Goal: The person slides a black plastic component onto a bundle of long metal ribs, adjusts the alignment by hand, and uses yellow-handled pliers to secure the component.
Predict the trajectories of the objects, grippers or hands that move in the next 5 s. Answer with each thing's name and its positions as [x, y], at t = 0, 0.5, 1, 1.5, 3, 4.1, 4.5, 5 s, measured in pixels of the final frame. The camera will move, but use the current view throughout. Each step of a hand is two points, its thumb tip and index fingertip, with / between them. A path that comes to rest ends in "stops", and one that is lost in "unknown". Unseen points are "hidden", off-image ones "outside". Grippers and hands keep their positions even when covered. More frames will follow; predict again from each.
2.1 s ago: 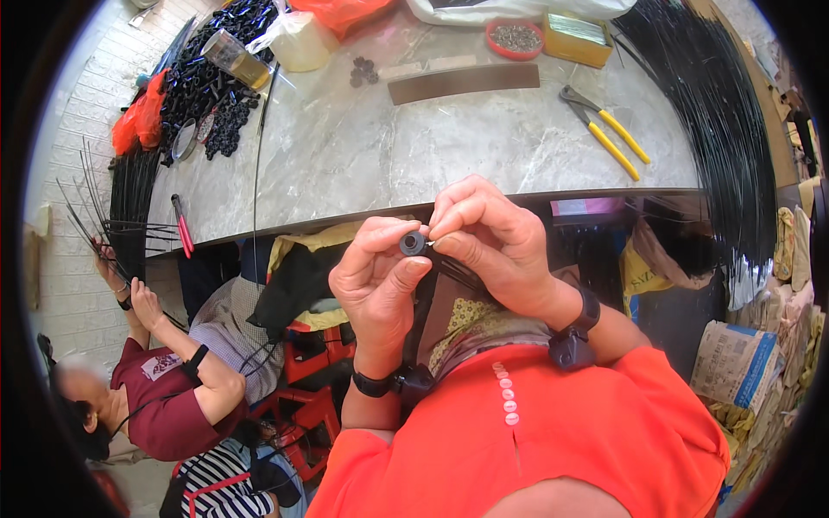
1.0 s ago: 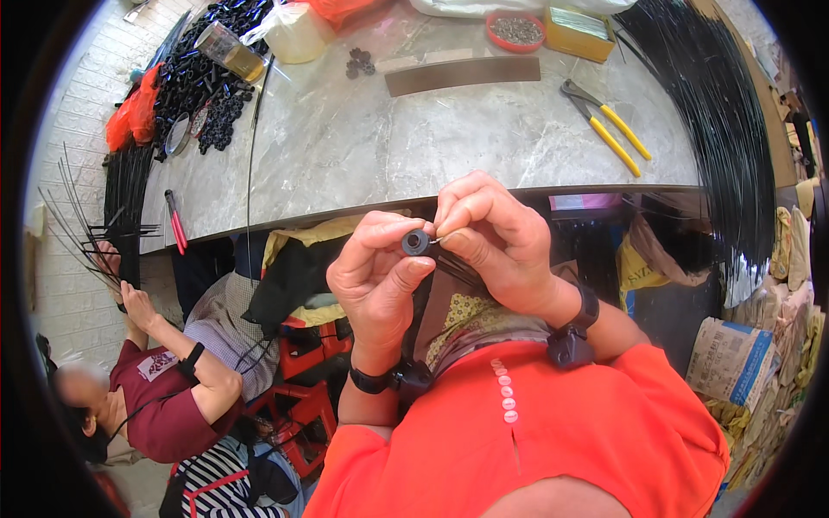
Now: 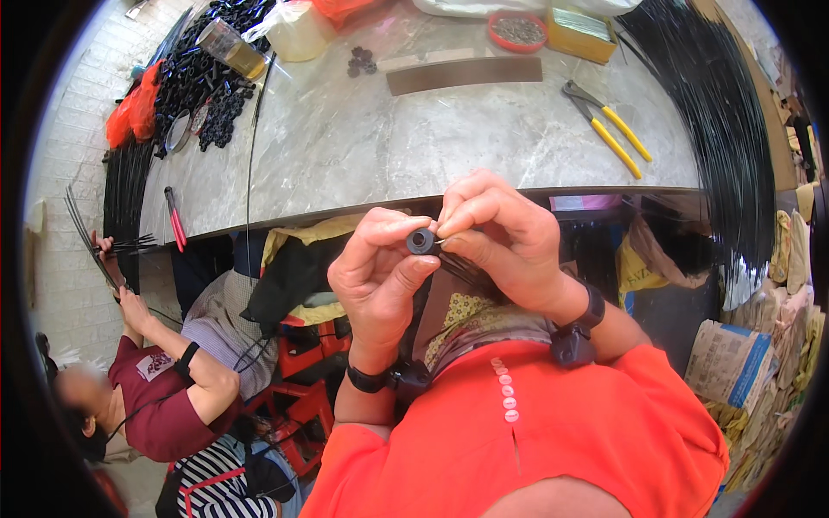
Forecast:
bundle of metal ribs with black plastic hub: [421, 241] [421, 244] [398, 248] [371, 258] [454, 246] [396, 229] [392, 215] [399, 208]
yellow-handled pliers: [600, 119] [600, 119] [600, 119] [600, 119] [600, 119] [596, 109] [547, 214] [484, 235]
left hand: [439, 259]/[418, 221] [440, 261]/[418, 224] [418, 267]/[395, 228] [386, 267]/[373, 239] [470, 261]/[450, 228] [404, 245]/[407, 207] [395, 227]/[406, 196] [406, 220]/[411, 193]
right hand: [442, 245]/[448, 232] [441, 243]/[448, 230] [424, 253]/[424, 240] [392, 263]/[389, 250] [467, 246]/[483, 232] [598, 132]/[621, 109] [567, 244]/[552, 229] [512, 272]/[515, 269]

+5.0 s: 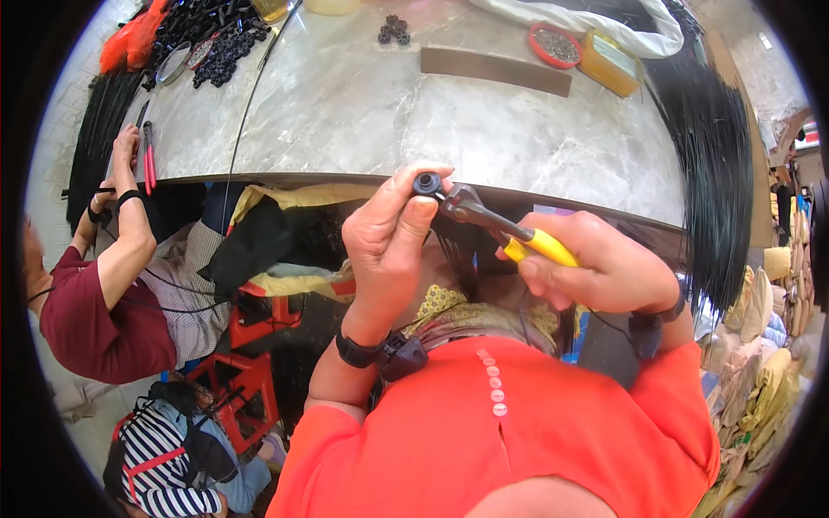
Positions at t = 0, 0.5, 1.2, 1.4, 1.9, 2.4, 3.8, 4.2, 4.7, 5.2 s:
bundle of metal ribs with black plastic hub: [427, 184] [434, 190] [439, 217] [444, 219] [415, 201] [396, 222] [425, 276] [426, 269] [441, 261] [375, 193]
yellow-handled pliers: [505, 229] [516, 236] [531, 180] [531, 178] [546, 140] [587, 127] [498, 380] [489, 360] [512, 351] [555, 302]
left hand: [433, 198]/[442, 171] [437, 201]/[442, 170] [449, 237]/[444, 193] [456, 239]/[449, 196] [420, 219]/[430, 183] [393, 246]/[417, 203] [424, 287]/[452, 259] [424, 288]/[447, 253] [441, 281]/[456, 242] [403, 213]/[413, 185]
right hand: [530, 271]/[529, 268] [531, 277]/[528, 263] [477, 233]/[497, 177] [481, 226]/[503, 181] [557, 161]/[560, 134] [592, 153]/[593, 131] [518, 386]/[464, 397] [503, 379]/[478, 372] [531, 371]/[507, 365] [549, 333]/[545, 304]

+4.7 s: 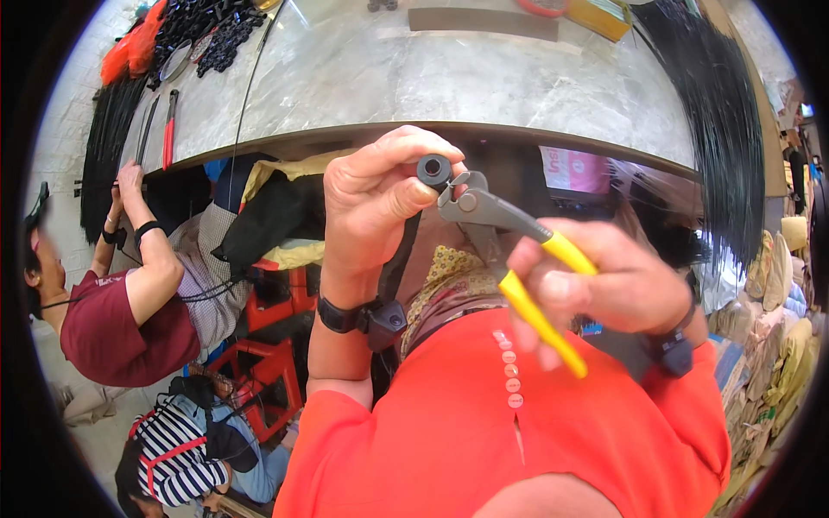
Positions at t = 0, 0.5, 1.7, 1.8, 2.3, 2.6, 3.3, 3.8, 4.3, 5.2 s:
bundle of metal ribs with black plastic hub: [434, 170] [366, 114] [444, 158] [445, 159] [464, 155] [466, 154] [468, 160] [470, 164] [471, 161] [485, 161]
yellow-handled pliers: [517, 253] [563, 218] [535, 229] [534, 231] [557, 215] [544, 224] [550, 231] [556, 237] [544, 237] [542, 238]
left hand: [435, 189]/[448, 151] [394, 129]/[403, 107] [450, 172]/[461, 141] [450, 176]/[463, 146] [470, 175]/[472, 139] [476, 172]/[473, 138] [474, 179]/[483, 146] [478, 181]/[486, 147] [477, 179]/[484, 145] [491, 185]/[499, 147]
right hand: [542, 278]/[517, 285] [563, 254]/[555, 225] [572, 238]/[529, 263] [565, 246]/[531, 266] [578, 245]/[567, 246] [554, 266]/[541, 238] [584, 259]/[543, 255] [597, 259]/[542, 256] [562, 261]/[539, 268] [552, 293]/[538, 265]

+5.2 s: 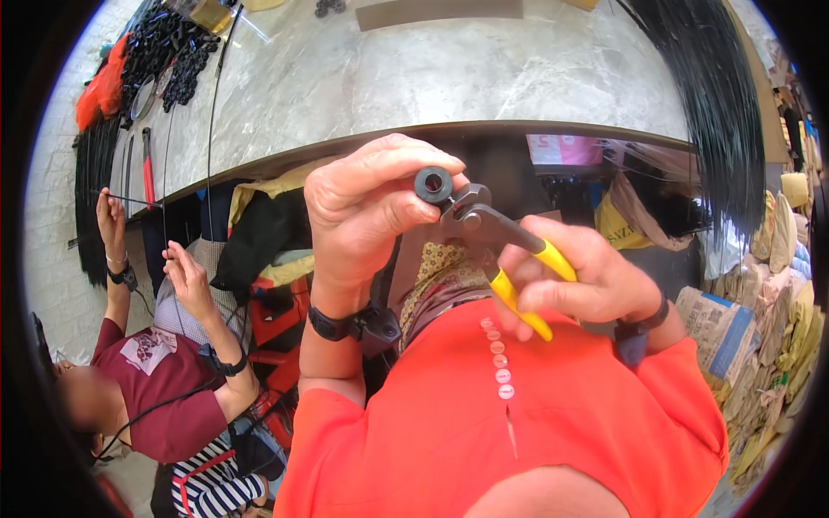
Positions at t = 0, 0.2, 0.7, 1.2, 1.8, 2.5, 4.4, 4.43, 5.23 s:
bundle of metal ribs with black plastic hub: [434, 185] [444, 178] [419, 169] [425, 154] [440, 145] [454, 149] [422, 182] [422, 182] [446, 182]
yellow-handled pliers: [510, 254] [531, 237] [539, 224] [594, 189] [554, 212] [548, 221] [530, 247] [529, 248] [521, 245]
left hand: [442, 212]/[449, 165] [450, 200]/[454, 155] [431, 190]/[437, 147] [429, 172]/[434, 137] [441, 170]/[452, 128] [451, 168]/[463, 131] [434, 200]/[441, 160] [434, 201]/[441, 160] [457, 201]/[462, 159]
right hand: [522, 314]/[510, 280] [545, 307]/[534, 243] [551, 289]/[537, 220] [587, 248]/[586, 175] [560, 246]/[526, 210] [557, 256]/[512, 219] [555, 264]/[514, 283] [555, 264]/[516, 283] [531, 287]/[522, 271]

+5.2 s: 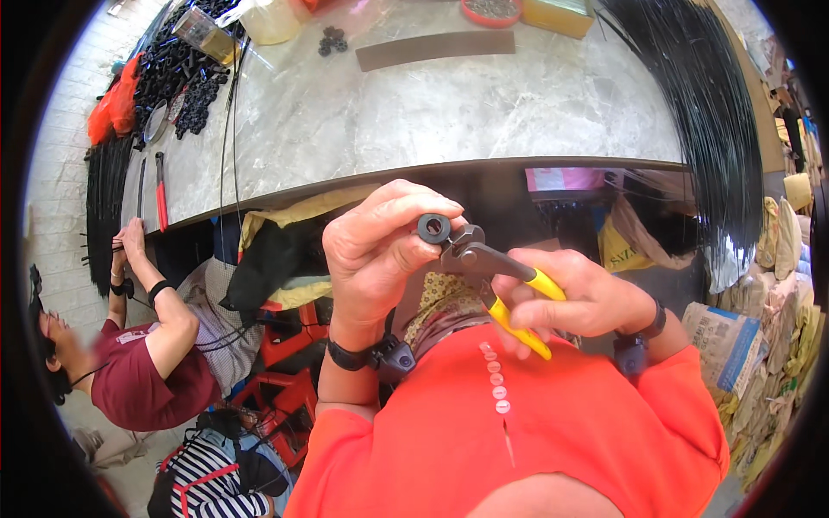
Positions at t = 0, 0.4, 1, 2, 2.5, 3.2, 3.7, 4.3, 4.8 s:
bundle of metal ribs with black plastic hub: [434, 229] [449, 220] [450, 208] [458, 217] [444, 211] [451, 212] [451, 209] [442, 206] [440, 204]
yellow-handled pliers: [505, 282] [532, 261] [540, 241] [540, 268] [526, 264] [537, 265] [541, 260] [526, 260] [510, 265]
left hand: [443, 247]/[450, 207] [459, 240]/[458, 197] [459, 222]/[455, 189] [463, 231]/[469, 198] [450, 228]/[461, 188] [456, 230]/[467, 192] [454, 227]/[465, 192] [447, 225]/[458, 191] [436, 224]/[455, 190]
right hand: [513, 320]/[507, 305] [540, 325]/[534, 264] [561, 267]/[563, 201] [559, 336]/[529, 266] [561, 307]/[512, 271] [579, 307]/[529, 280] [572, 295]/[544, 280] [546, 293]/[530, 284] [515, 320]/[516, 290]

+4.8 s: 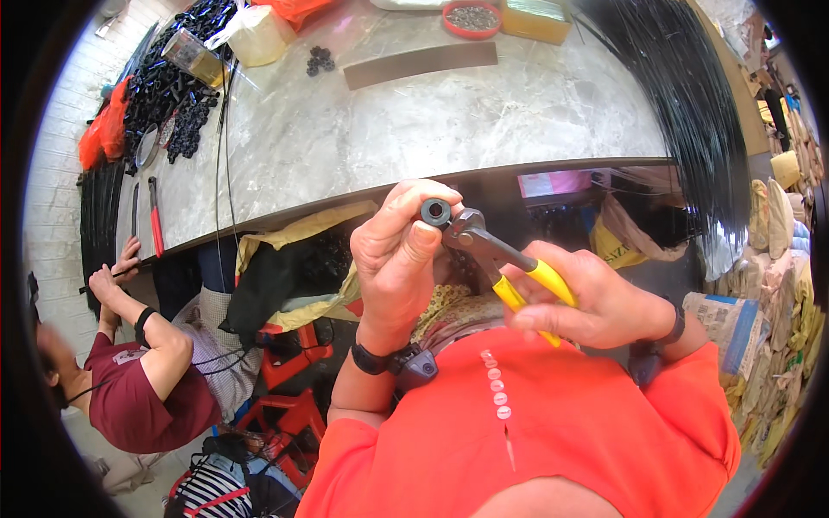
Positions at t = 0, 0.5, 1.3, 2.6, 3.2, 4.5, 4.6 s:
bundle of metal ribs with black plastic hub: [437, 212] [428, 210] [427, 209] [458, 207] [415, 210] [420, 244] [423, 248]
yellow-handled pliers: [508, 268] [501, 277] [500, 264] [535, 261] [547, 244] [506, 256] [505, 257]
left hand: [434, 232]/[449, 198] [416, 232]/[453, 201] [417, 230]/[440, 194] [452, 227]/[465, 185] [431, 232]/[421, 189] [438, 266]/[427, 222] [443, 269]/[427, 225]
right hand: [517, 320]/[516, 292] [515, 332]/[501, 303] [519, 338]/[499, 283] [560, 302]/[539, 233] [531, 264]/[511, 236] [504, 282]/[495, 233] [508, 273]/[497, 223]

